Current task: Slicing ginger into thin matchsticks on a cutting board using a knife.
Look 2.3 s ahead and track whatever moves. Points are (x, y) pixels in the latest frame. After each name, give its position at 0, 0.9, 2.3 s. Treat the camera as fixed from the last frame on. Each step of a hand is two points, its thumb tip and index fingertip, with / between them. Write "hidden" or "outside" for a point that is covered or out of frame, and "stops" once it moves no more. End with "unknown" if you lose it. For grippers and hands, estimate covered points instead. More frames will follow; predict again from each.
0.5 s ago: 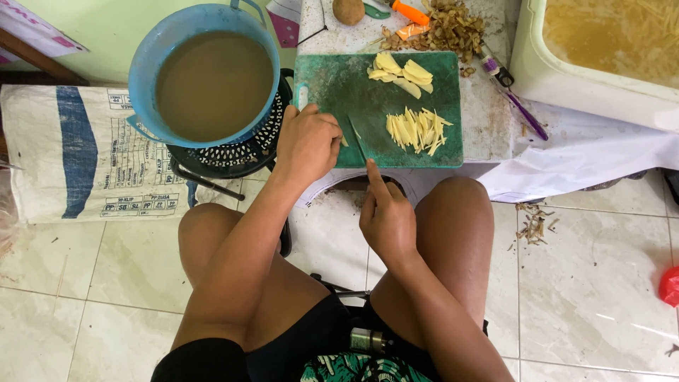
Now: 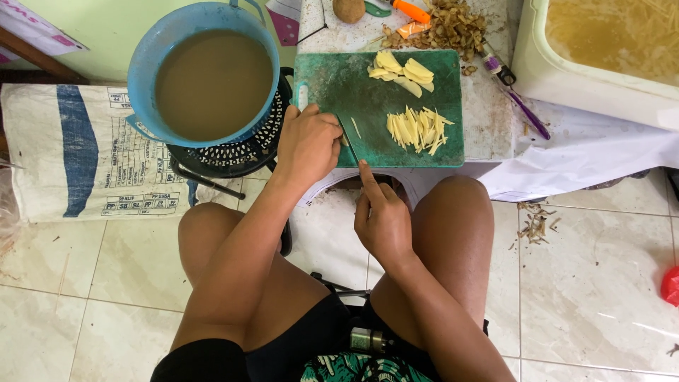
left hand: (355, 127)/(340, 138) (357, 134)/(338, 129) (328, 138)/(329, 143)

